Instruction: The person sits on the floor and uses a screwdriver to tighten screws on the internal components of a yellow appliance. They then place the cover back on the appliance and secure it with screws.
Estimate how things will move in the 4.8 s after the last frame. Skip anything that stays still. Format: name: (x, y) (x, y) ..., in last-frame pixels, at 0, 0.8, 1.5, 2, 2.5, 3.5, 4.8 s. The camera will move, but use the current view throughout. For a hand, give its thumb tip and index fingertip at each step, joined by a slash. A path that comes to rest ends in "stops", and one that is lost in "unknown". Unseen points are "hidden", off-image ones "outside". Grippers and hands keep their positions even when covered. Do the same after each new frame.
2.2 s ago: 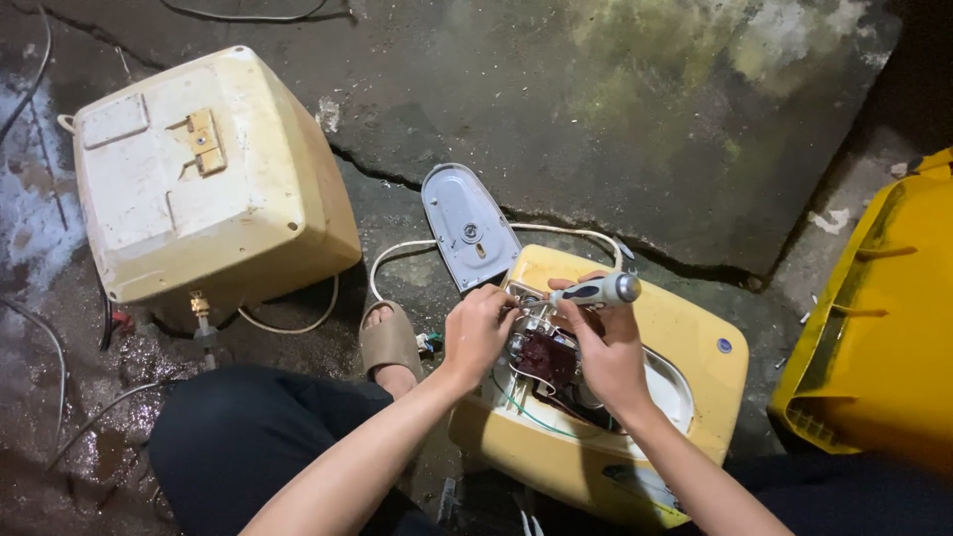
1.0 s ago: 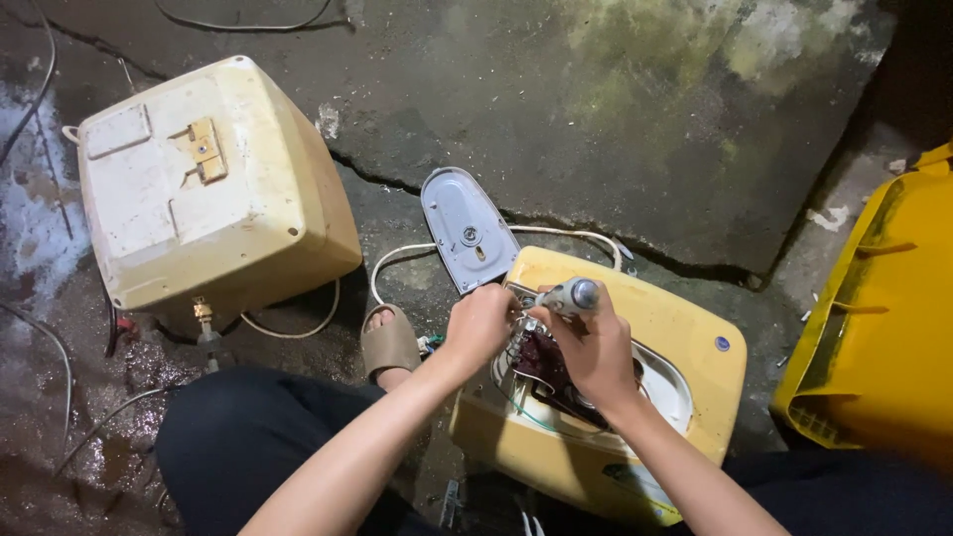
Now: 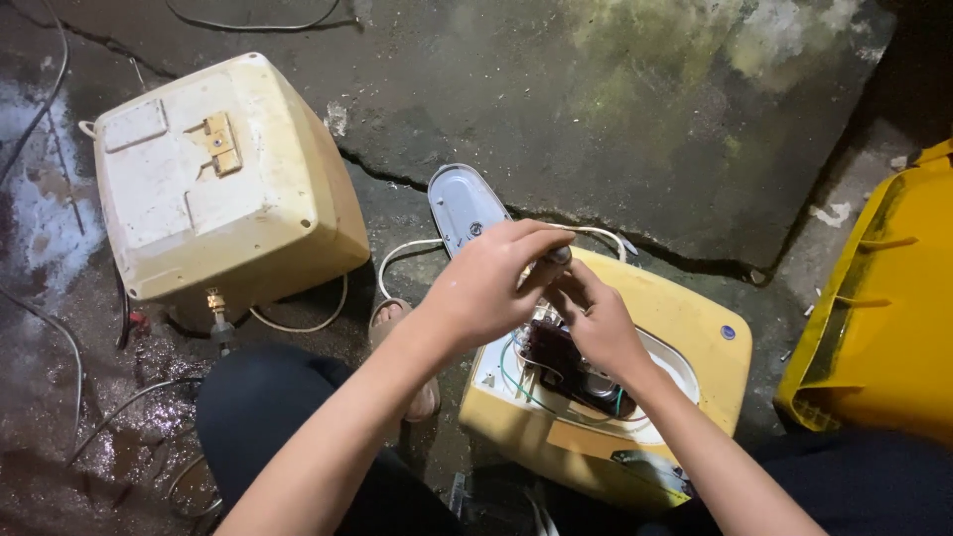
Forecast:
gray and black handled screwdriver: (551, 264) (559, 274) (560, 267) (564, 267) (562, 262) (563, 263) (571, 271)
left hand: (550, 271)/(566, 238) (568, 268)/(572, 231) (585, 273)/(581, 239) (574, 272)/(583, 239) (575, 267)/(570, 233) (542, 245)/(540, 231) (272, 208)/(246, 226)
right hand: (549, 294)/(542, 275) (547, 295)/(547, 279) (575, 305)/(552, 266) (550, 299)/(547, 263) (550, 290)/(543, 273) (553, 292)/(553, 251) (554, 298)/(555, 255)

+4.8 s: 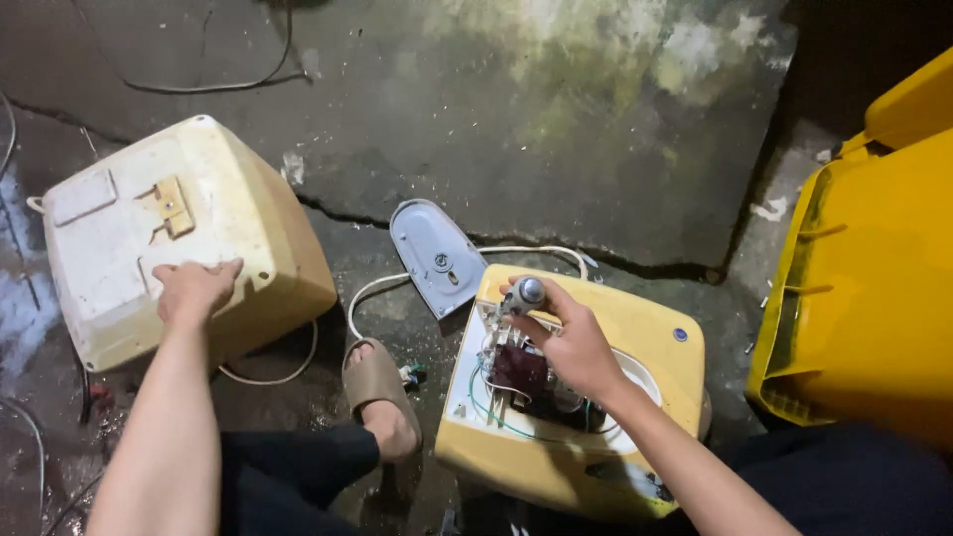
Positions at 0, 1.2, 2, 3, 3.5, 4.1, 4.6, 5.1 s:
left hand: (234, 261)/(209, 281) (365, 260)/(337, 285) (516, 309)/(523, 269) (514, 322)/(512, 297) (532, 323)/(526, 289) (513, 306)/(510, 263) (535, 325)/(536, 260) (520, 338)/(547, 294)
right hand: (508, 326)/(506, 284) (511, 323)/(510, 297) (518, 320)/(501, 303) (507, 328)/(504, 328) (520, 332)/(506, 325) (505, 321)/(502, 309) (512, 326)/(507, 317) (518, 329)/(507, 318)

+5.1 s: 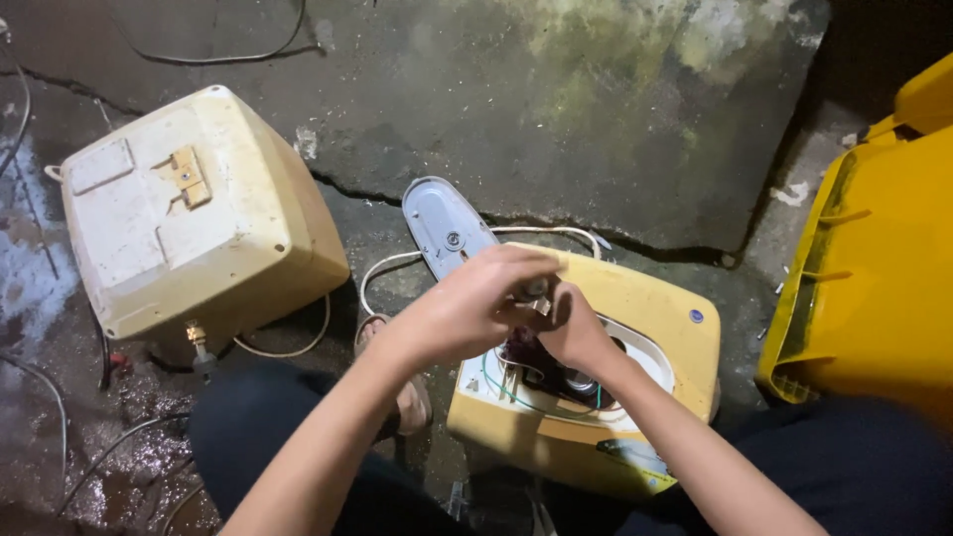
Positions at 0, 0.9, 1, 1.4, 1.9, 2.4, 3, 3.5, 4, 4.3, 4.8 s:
gray and black handled screwdriver: (535, 289) (532, 286) (531, 278) (533, 291) (526, 274) (515, 274) (525, 277) (525, 283) (545, 276) (592, 262) (699, 253)
left hand: (532, 312)/(559, 268) (533, 305)/(554, 267) (546, 316)/(549, 224) (524, 306)/(541, 275) (535, 299)/(531, 249) (526, 282)/(548, 254) (535, 293)/(544, 275) (529, 287)/(548, 283) (477, 182)/(479, 156) (416, 258)/(413, 261) (431, 279)/(430, 274)
right hand: (527, 305)/(517, 295) (544, 310)/(523, 296) (544, 310)/(522, 297) (547, 313)/(521, 299) (536, 316)/(514, 302) (548, 298)/(528, 293) (514, 296)/(508, 290) (513, 301)/(513, 294) (522, 294)/(521, 276) (554, 277)/(554, 261) (725, 246)/(699, 235)

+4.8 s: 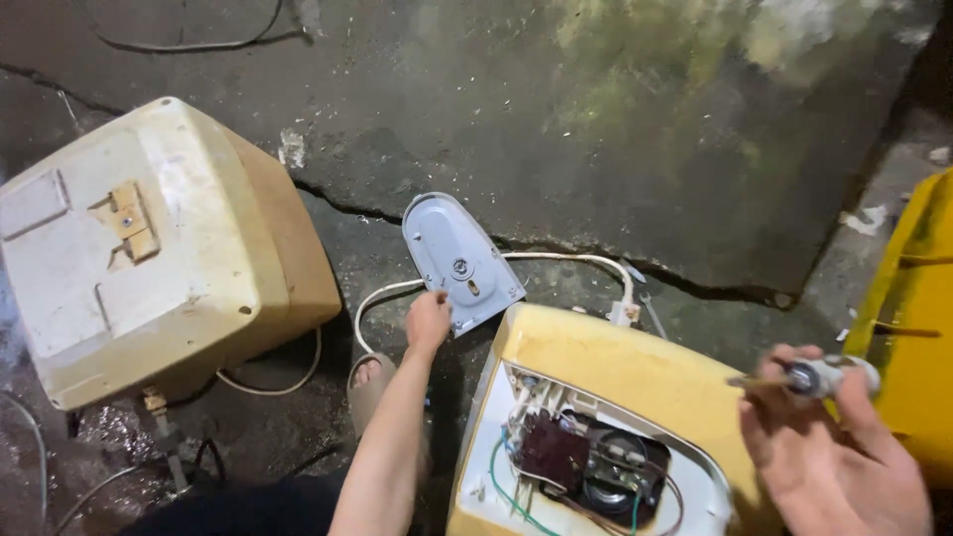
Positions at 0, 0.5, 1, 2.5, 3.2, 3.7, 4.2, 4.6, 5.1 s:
gray and black handled screwdriver: (812, 378) (819, 389) (837, 394) (771, 389) (751, 393) (768, 382) (789, 386) (905, 475) outside
beige appliance cover with gray underside: (459, 262) (459, 262) (459, 262) (463, 245) (462, 208) (451, 226) (449, 131) (578, 392) outside
left hand: (445, 306)/(444, 298) (462, 276)/(456, 266) (447, 281)/(446, 267) (476, 252)/(448, 258) (482, 244)/(478, 258) (417, 263)/(417, 268) (365, 124)/(389, 148) (396, 266)/(427, 314) (562, 391)/(543, 409)
right hand: (855, 379)/(814, 352) (862, 384)/(815, 359) (884, 389)/(839, 361) (814, 388)/(770, 365) (792, 391)/(749, 368) (816, 383)/(772, 355) (837, 383)/(813, 363) (949, 472)/(923, 450) outside

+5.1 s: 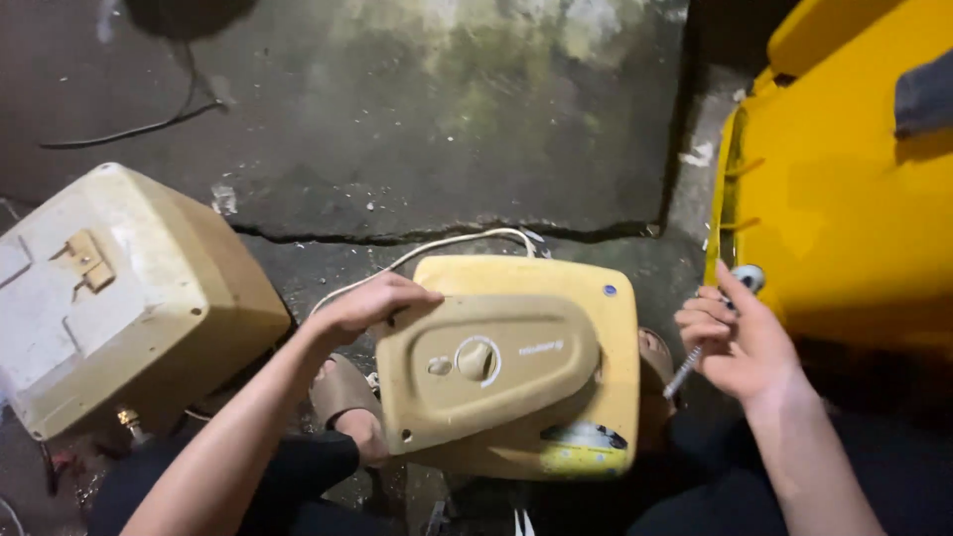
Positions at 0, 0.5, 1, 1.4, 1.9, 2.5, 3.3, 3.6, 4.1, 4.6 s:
gray and black handled screwdriver: (718, 316) (682, 311) (682, 314) (681, 316) (684, 313) (685, 313) (682, 314) (680, 313) (651, 299) (607, 298)
beige appliance cover with gray underside: (484, 365) (494, 362) (494, 357) (502, 351) (505, 353) (507, 358) (511, 356) (508, 355) (513, 357) (505, 369)
left hand: (431, 297)/(426, 320) (439, 290)/(415, 277) (437, 314)/(407, 352) (439, 316)/(405, 356) (447, 322)/(404, 358) (449, 325)/(406, 357) (471, 347)/(414, 356) (471, 344)/(415, 354) (464, 344)/(416, 336) (395, 323)/(420, 300)
right hand: (723, 264)/(727, 295) (679, 261)/(678, 294) (679, 262)/(677, 291) (679, 262)/(677, 291) (681, 264)/(678, 292) (685, 263)/(681, 290) (683, 264)/(678, 290) (687, 259)/(674, 288) (675, 248)/(631, 282) (619, 266)/(595, 287)

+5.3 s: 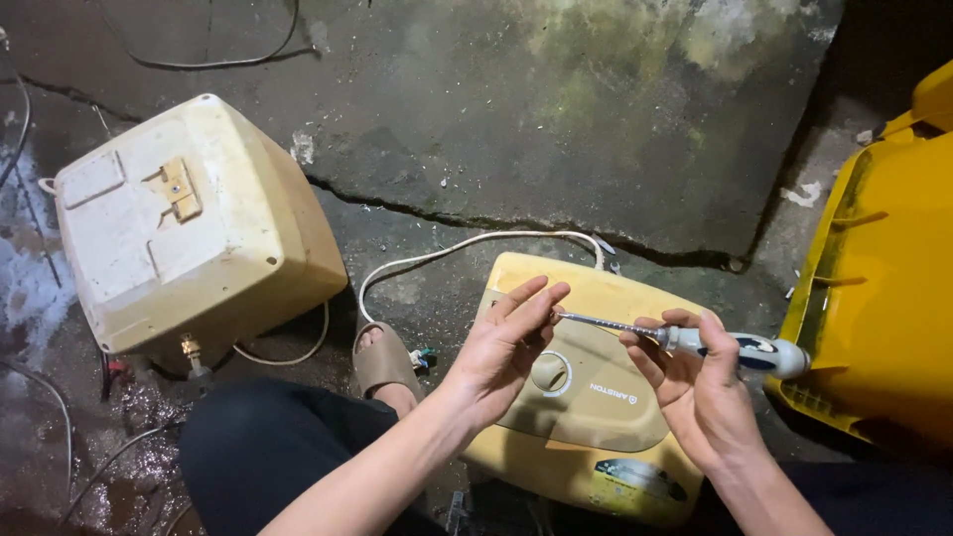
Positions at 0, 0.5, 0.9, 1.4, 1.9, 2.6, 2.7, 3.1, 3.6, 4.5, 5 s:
gray and black handled screwdriver: (697, 341) (699, 354) (681, 353) (628, 306) (593, 287) (556, 279) (543, 278) (516, 268) (499, 264) (510, 269) (502, 266)
small metal screw: (557, 314) (555, 311) (558, 308) (511, 300) (498, 297) (496, 296) hidden hidden hidden hidden hidden
left hand: (541, 302)/(545, 280) (543, 299)/(546, 282) (547, 301)/(546, 277) (472, 239)/(468, 246) (487, 336)/(481, 319) (480, 303)/(482, 293) (480, 285)/(484, 277) (531, 268)/(522, 241) (515, 277)/(515, 250) (511, 287)/(517, 266) (508, 283)/(515, 259)
right hand: (710, 317)/(673, 316) (695, 329)/(658, 326) (691, 325)/(651, 321) (612, 279)/(587, 293) (550, 271)/(543, 286) (508, 276)/(513, 282) (493, 281)/(502, 282) (493, 290)/(501, 284) (517, 299)/(499, 256) (474, 296)/(494, 279) (475, 291)/(496, 278)

